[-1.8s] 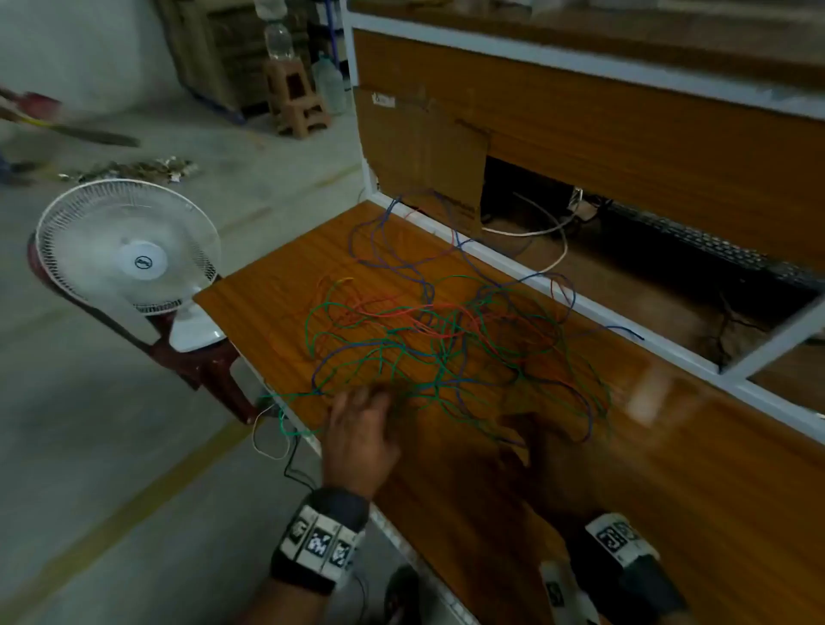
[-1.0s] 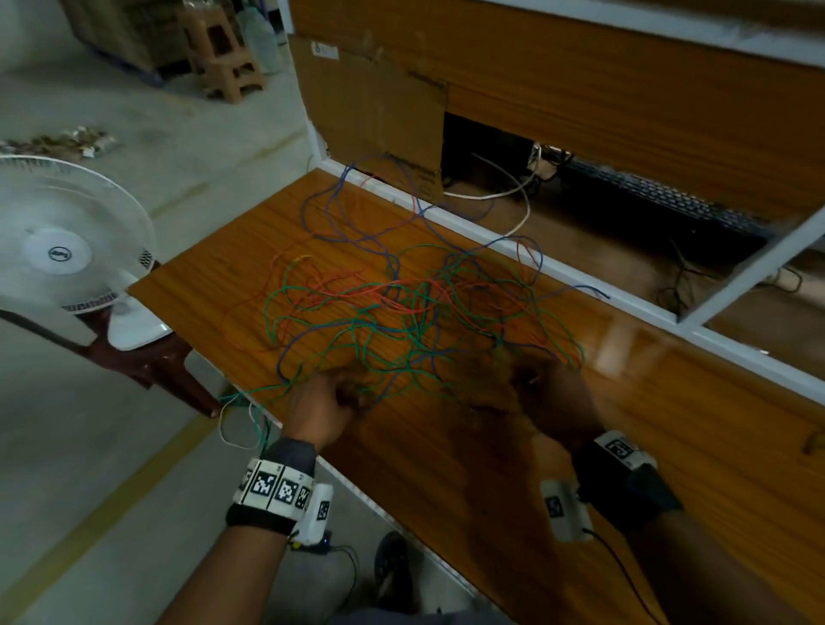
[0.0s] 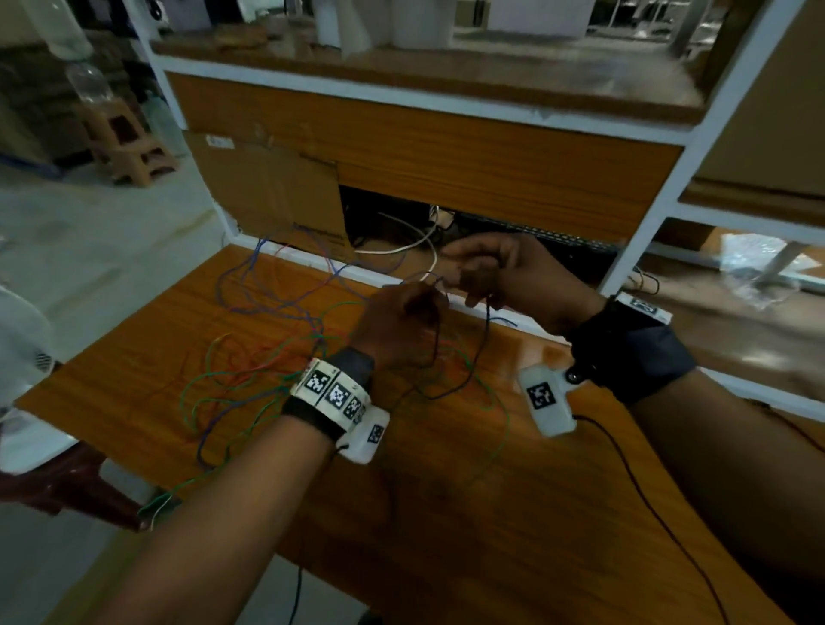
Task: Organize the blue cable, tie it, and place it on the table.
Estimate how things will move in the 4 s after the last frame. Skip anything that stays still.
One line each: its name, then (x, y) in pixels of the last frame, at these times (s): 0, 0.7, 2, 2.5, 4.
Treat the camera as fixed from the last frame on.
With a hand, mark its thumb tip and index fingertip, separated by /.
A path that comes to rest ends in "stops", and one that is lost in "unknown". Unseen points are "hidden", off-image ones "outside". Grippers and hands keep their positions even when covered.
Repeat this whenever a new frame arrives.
blue cable: (464, 341) (499, 217) (497, 187) (422, 218) (500, 191)
left hand: (440, 319)/(445, 308) (502, 306)/(488, 266) (561, 290)/(503, 202) (443, 212)/(457, 216) (491, 191)/(488, 120)
right hand: (460, 274)/(449, 259) (530, 163)/(520, 172) (586, 91)/(551, 101) (507, 335)/(481, 301) (518, 192)/(507, 208)

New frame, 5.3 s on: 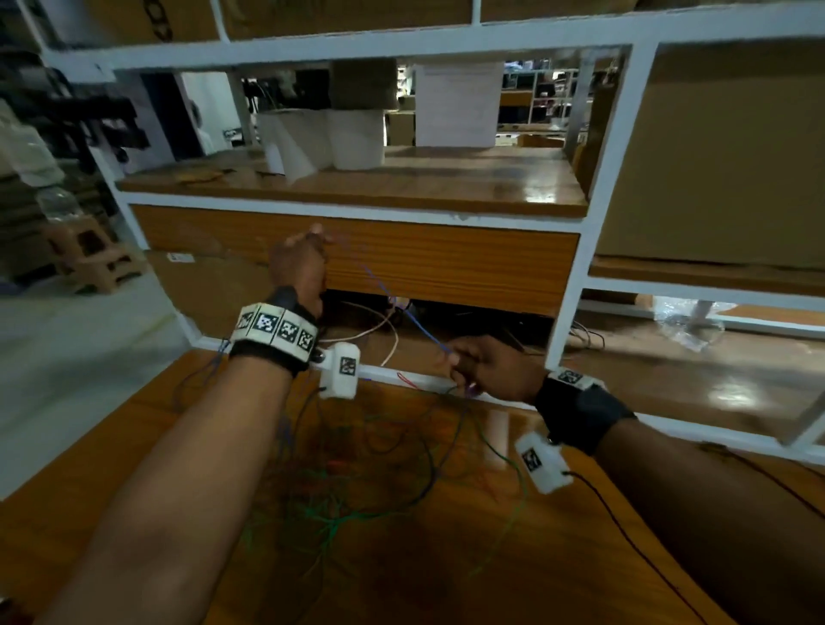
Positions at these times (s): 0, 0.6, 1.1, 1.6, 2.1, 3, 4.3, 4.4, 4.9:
blue cable: (406, 313) (431, 292) (451, 335) (502, 451) (544, 435) (590, 459) (586, 479) (604, 489) (636, 422)
left hand: (318, 227)/(336, 244) (380, 251)/(391, 259) (440, 330)/(442, 339) (403, 408)/(395, 413) (482, 432)/(481, 433) (554, 463)/(555, 478) (528, 422)/(523, 416) (574, 443)/(570, 439) (485, 426)/(494, 433)
right hand: (450, 354)/(450, 370) (432, 333)/(427, 331) (461, 357)/(454, 337) (644, 466)/(636, 478) (600, 441)/(598, 468) (631, 459)/(632, 484) (695, 516)/(691, 447) (622, 485)/(623, 448) (768, 440)/(747, 442)

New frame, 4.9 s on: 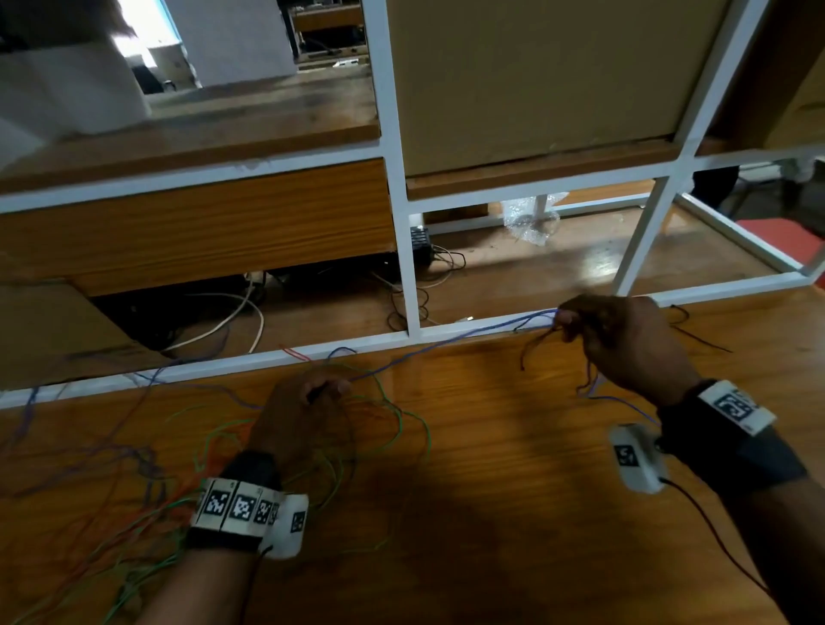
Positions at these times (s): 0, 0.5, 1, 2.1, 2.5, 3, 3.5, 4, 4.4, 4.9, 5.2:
blue cable: (470, 335) (531, 344) (430, 344) (382, 388) (344, 397) (337, 411) (436, 388) (562, 470) (688, 507) (685, 469) (644, 443)
left hand: (342, 387)/(353, 390) (423, 362)/(426, 359) (372, 385)/(367, 399) (329, 449)/(344, 438) (312, 452)/(314, 446) (267, 438)/(276, 430) (421, 436)/(412, 415) (531, 512)/(545, 463) (639, 490)/(650, 495) (623, 495)/(640, 519) (592, 475)/(595, 484)
right hand: (568, 316)/(555, 323) (462, 369)/(441, 367) (497, 363)/(478, 291) (450, 416)/(417, 307) (359, 388)/(350, 407) (360, 385)/(337, 310) (448, 407)/(462, 453) (602, 531)/(576, 561) (726, 592)/outside (807, 388)/(749, 375) (715, 381)/(665, 369)

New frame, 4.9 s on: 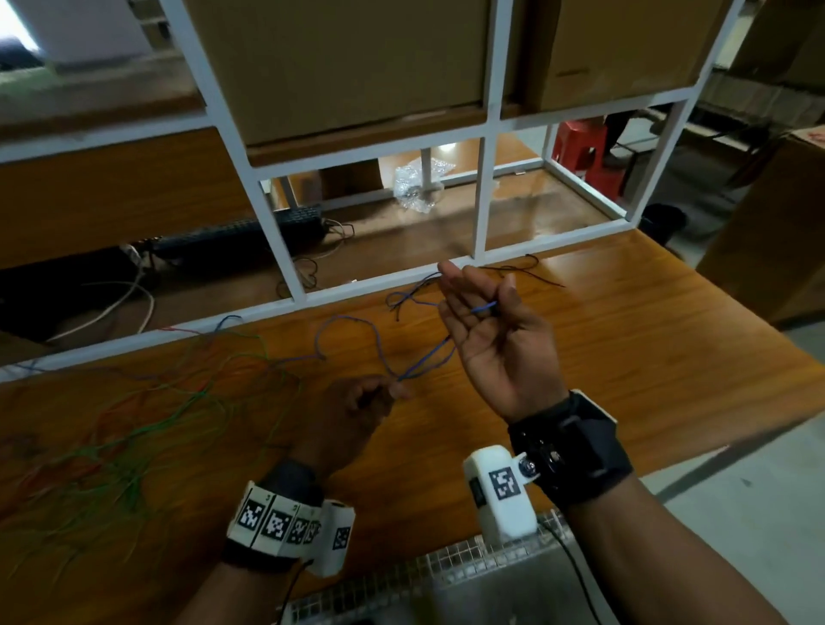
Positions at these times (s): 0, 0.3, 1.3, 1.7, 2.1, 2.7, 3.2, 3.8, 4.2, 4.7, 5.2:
blue cable: (432, 350) (421, 342) (448, 308) (483, 259) (447, 299) (423, 275) (474, 261) (407, 309) (456, 214) (415, 306) (437, 290)
left hand: (400, 381)/(411, 396) (385, 373)/(389, 380) (450, 252)/(455, 251) (446, 307)/(449, 325) (387, 286)/(388, 288) (408, 281)/(421, 271) (407, 302)/(417, 304) (404, 244)/(411, 250) (415, 276)/(427, 279) (389, 277)/(392, 281) (404, 267)/(409, 266)
right hand: (503, 279)/(459, 272) (464, 287)/(436, 284) (423, 321)/(389, 322) (512, 211)/(488, 190) (446, 296)/(435, 304) (421, 233)/(382, 229) (490, 212)/(466, 218) (392, 271)/(367, 296) (482, 182)/(449, 166) (399, 312)/(400, 345) (426, 248)/(415, 262)

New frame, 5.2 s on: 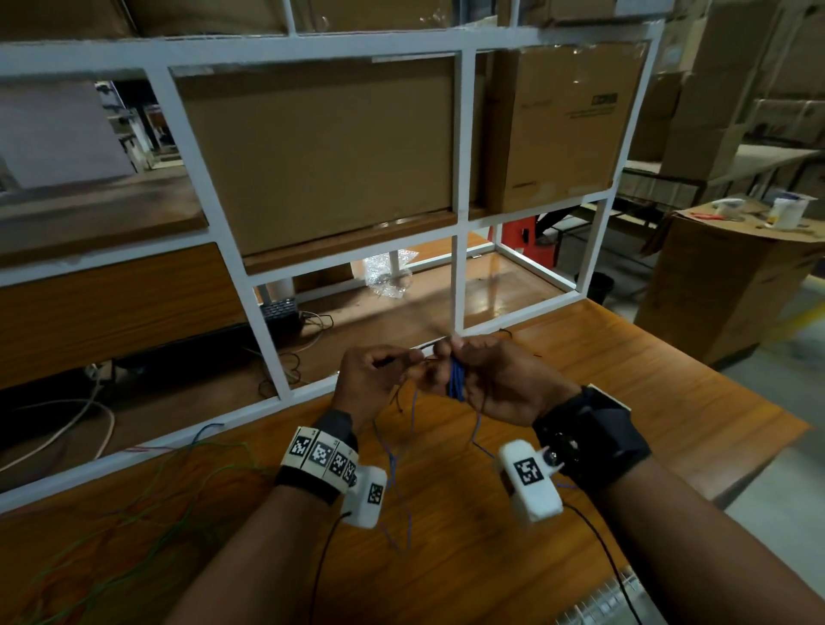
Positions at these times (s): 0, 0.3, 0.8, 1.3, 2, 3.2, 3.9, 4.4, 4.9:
blue cable: (456, 380) (469, 301) (443, 417) (447, 322) (478, 398) (464, 374) (494, 303) (514, 341) (503, 343)
left hand: (415, 359)/(421, 358) (414, 383)/(426, 393) (400, 368)/(409, 378) (415, 357)/(430, 367) (442, 379)/(439, 380) (440, 366)/(453, 376) (478, 335)/(488, 337) (452, 348)/(460, 362) (473, 322)/(483, 322)
right hand: (448, 344)/(440, 358) (491, 262)/(463, 263) (418, 389)/(422, 428) (466, 284)/(442, 287) (447, 378)/(470, 424) (466, 385)/(475, 406) (515, 268)/(494, 258) (506, 351)/(512, 376) (511, 310)/(472, 327)

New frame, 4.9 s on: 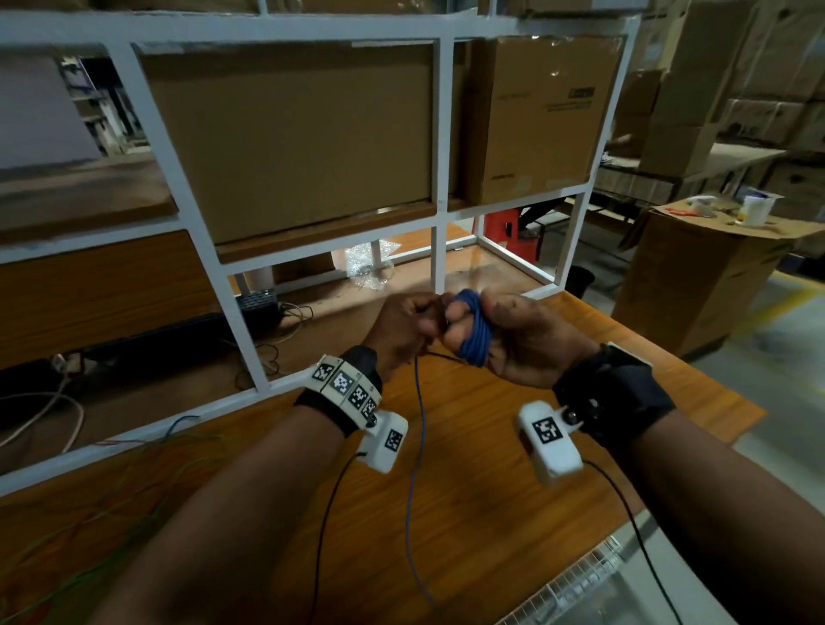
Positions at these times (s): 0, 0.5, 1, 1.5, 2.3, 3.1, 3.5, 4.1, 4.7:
blue cable: (474, 331) (507, 291) (473, 369) (475, 299) (462, 297) (446, 411) (471, 294) (431, 403) (443, 354)
left hand: (447, 312)/(457, 312) (437, 339)/(446, 344) (435, 319)/(438, 316) (428, 348)/(439, 353) (431, 328)/(441, 328) (416, 336)/(419, 331) (430, 368)/(438, 376) (409, 356)/(410, 356) (444, 398)/(443, 392)
right hand: (480, 299)/(442, 315) (493, 291)/(481, 308) (462, 341)/(438, 371) (457, 304)/(455, 327) (474, 264)/(453, 267) (429, 403)/(424, 430) (469, 268)/(445, 282) (420, 391)/(409, 417) (421, 344)/(436, 390)

